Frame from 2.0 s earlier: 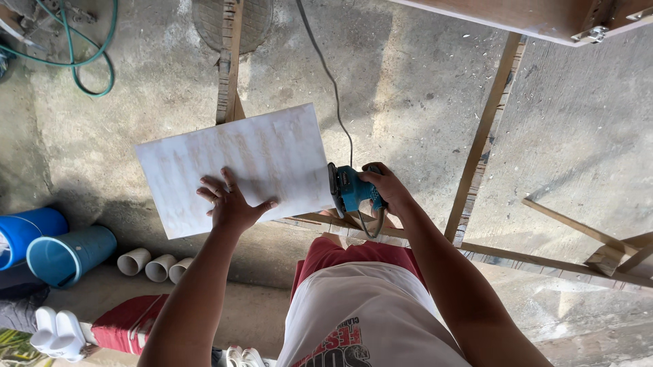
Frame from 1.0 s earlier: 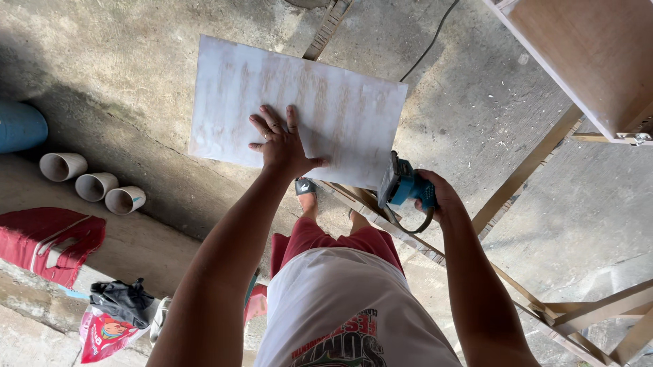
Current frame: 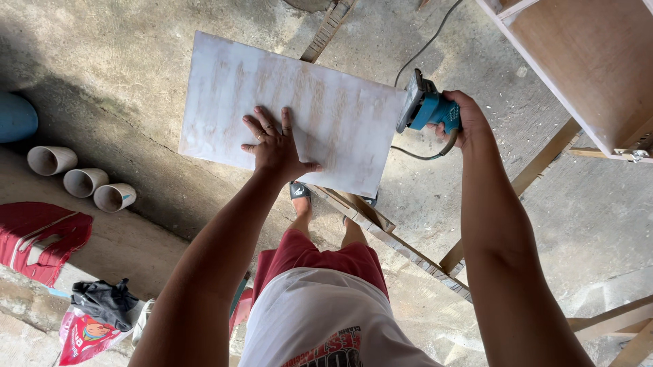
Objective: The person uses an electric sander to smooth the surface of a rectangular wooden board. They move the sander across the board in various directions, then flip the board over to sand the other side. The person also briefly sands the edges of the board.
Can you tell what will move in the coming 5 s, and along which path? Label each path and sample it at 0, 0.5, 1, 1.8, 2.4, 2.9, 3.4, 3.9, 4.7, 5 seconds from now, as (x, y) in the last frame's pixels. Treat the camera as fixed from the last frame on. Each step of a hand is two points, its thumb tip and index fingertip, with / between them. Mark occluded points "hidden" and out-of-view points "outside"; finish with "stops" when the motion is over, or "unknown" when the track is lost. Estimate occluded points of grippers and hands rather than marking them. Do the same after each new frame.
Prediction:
teal corded electric palm sander: (428, 106) (404, 182) (415, 176) (393, 117) (372, 138) (343, 147) (304, 151) (278, 156) (246, 159) (220, 150)
left hand: (322, 171)/(282, 108) (322, 169)/(283, 106) (323, 169)/(284, 106) (308, 168)/(288, 117) (309, 168)/(288, 116) (293, 154)/(285, 117) (226, 123)/(182, 106) (219, 121)/(199, 130) (198, 118)/(199, 130) (130, 117)/(194, 120)
right hand: (442, 94)/(436, 100) (416, 170)/(416, 167) (421, 178)/(438, 151) (397, 123)/(397, 92) (377, 148)/(372, 120) (346, 159)/(332, 134) (309, 164)/(294, 137) (284, 174)/(265, 150) (255, 176)/(238, 154) (231, 168)/(210, 144)

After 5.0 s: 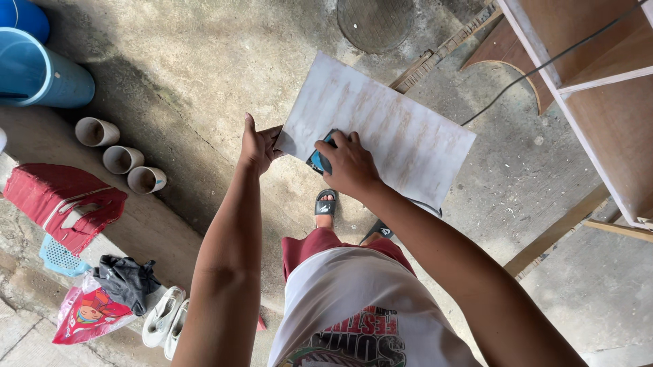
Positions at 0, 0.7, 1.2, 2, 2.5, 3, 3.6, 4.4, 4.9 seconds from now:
teal corded electric palm sander: (325, 154) (307, 106) (315, 78) (336, 162) (402, 189) (393, 173) (471, 131) (315, 71) (439, 176)
left hand: (246, 111)/(288, 125) (279, 136)/(291, 131) (295, 153)/(291, 133) (290, 136)/(288, 138) (329, 137)/(305, 113) (328, 141)/(304, 114) (340, 151)/(305, 114) (303, 142)/(288, 131) (305, 141)/(293, 131)
right hand: (329, 171)/(319, 148) (309, 116)/(305, 88) (316, 84)/(314, 54) (337, 183)/(329, 156) (402, 205)/(405, 180) (387, 192)/(391, 166) (470, 133)/(491, 115) (313, 85)/(316, 52) (437, 183)/(455, 160)

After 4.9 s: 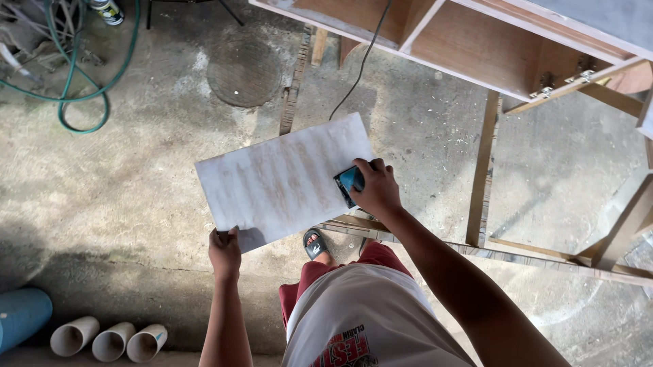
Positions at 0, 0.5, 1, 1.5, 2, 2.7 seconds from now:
teal corded electric palm sander: (352, 182) (344, 212) (399, 207) (501, 182) (562, 147) (530, 184)
left hand: (235, 228)/(222, 225) (233, 228)/(218, 223) (235, 230)/(216, 224) (255, 216)/(234, 202) (337, 194)/(327, 178) (311, 232)/(304, 195)
right hand: (355, 189)/(354, 162) (345, 228)/(336, 202) (404, 213)/(416, 187) (511, 186)/(544, 174) (602, 147)/(601, 143) (561, 184)/(539, 182)

